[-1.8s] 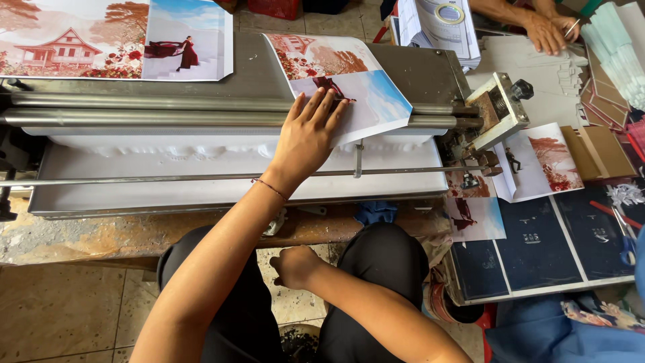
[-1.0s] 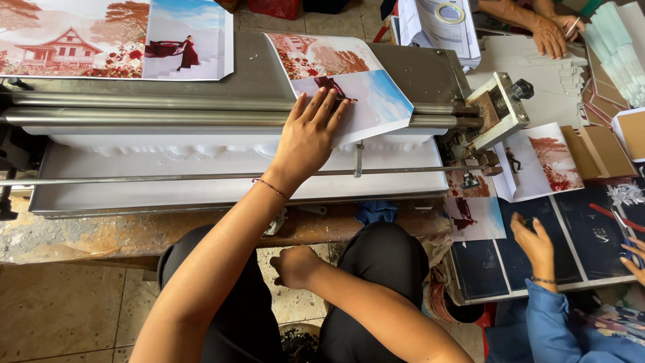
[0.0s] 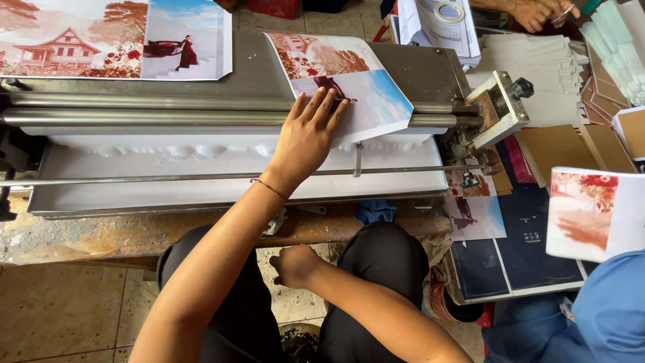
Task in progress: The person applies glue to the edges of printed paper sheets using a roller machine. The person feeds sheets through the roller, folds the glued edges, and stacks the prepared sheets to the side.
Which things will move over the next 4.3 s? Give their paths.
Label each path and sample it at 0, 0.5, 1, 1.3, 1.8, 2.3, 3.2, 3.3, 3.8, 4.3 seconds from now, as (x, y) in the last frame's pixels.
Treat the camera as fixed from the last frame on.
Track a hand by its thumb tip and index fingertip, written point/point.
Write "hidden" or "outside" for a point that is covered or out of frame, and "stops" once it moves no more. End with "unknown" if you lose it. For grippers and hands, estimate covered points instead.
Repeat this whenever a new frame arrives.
printed paper sheet with red house and figures: (336, 73) (336, 72) (335, 72) (336, 72) (344, 76) (323, 43) (348, 56) (349, 55) (349, 71) (348, 86)
left hand: (329, 130)/(349, 107) (330, 130)/(350, 106) (331, 129)/(350, 105) (331, 130)/(351, 106) (341, 142)/(358, 114) (334, 75)/(346, 59) (385, 77)/(346, 85) (384, 81)/(345, 99) (359, 88)/(335, 80) (292, 65)/(283, 51)
right hand: (276, 284)/(278, 271) (277, 283)/(279, 270) (277, 283)/(280, 271) (278, 284)/(280, 272) (279, 283)/(281, 272) (273, 284)/(277, 270) (273, 285)/(277, 271) (274, 285)/(280, 270) (293, 247)/(291, 235) (373, 173)/(376, 159)

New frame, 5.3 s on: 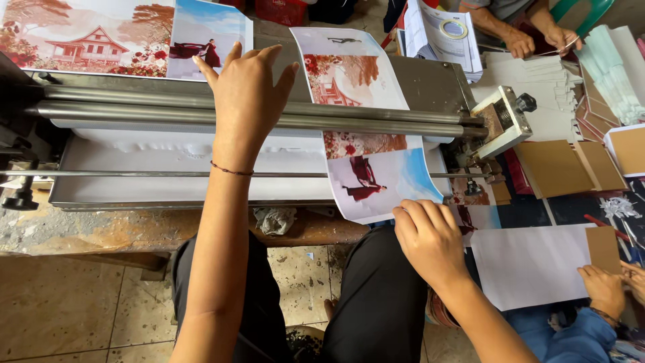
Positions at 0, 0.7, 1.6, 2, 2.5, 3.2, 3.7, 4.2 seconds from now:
printed paper sheet with red house and figures: (360, 109) (363, 144) (490, 92) (495, 81) (499, 70) (510, 76) (529, 69) (461, 26)
left hand: (295, 72)/(282, 57) (289, 72)/(276, 55) (284, 70)/(269, 56) (293, 72)/(279, 55) (301, 75)/(288, 56) (323, 104)/(338, 44) (370, 98)/(380, 65) (350, 83)/(343, 65)
right hand: (403, 215)/(398, 219) (470, 180)/(468, 178) (625, 117)/(613, 113) (589, 267)/(583, 265) (579, 279)/(577, 275) (576, 270)/(575, 267) (573, 264)/(571, 265) (616, 145)/(612, 145)

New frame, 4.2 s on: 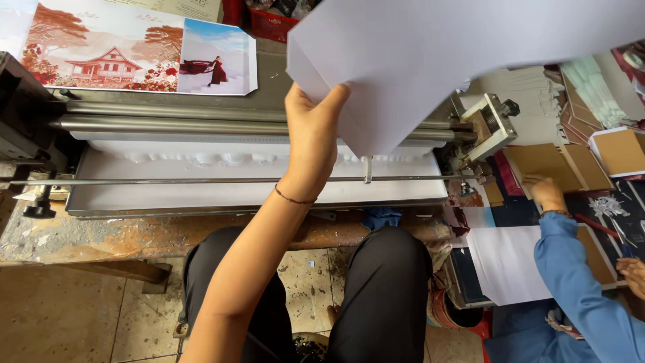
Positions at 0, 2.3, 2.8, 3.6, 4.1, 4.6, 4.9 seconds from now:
printed paper sheet with red house and figures: (443, 40) (630, 97) (550, 168) (535, 173) stops
left hand: (347, 91)/(341, 76) (428, 132)/(413, 32) (424, 106)/(398, 24) (410, 124)/(426, 94) (437, 154)/(425, 161) (379, 92)/(385, 90) (377, 94)/(368, 115)
right hand: (590, 143)/(587, 143) outside (548, 173)/(541, 168) (552, 138)/(529, 160) (423, 150)/(407, 177) (426, 149)/(423, 138) (437, 149)/(436, 140)

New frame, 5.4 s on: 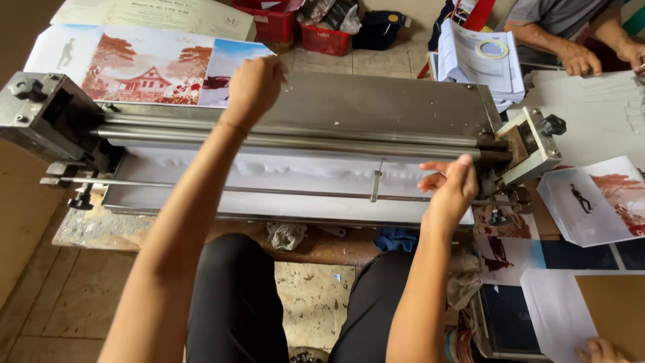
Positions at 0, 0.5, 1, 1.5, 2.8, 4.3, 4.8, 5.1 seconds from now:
printed paper sheet with red house and figures: (149, 69) (149, 68) (148, 68) (147, 66) hidden (377, 106) stops
left hand: (294, 67)/(291, 73) (284, 102)/(254, 90) (245, 73)/(254, 79) (277, 70)/(234, 75) unknown
right hand: (467, 161)/(445, 172) (476, 158)/(448, 184) (476, 161)/(451, 184) (474, 160)/(450, 183) (462, 158)/(444, 182) (390, 167)/(379, 151) (384, 173)/(379, 150) (374, 177)/(378, 149)

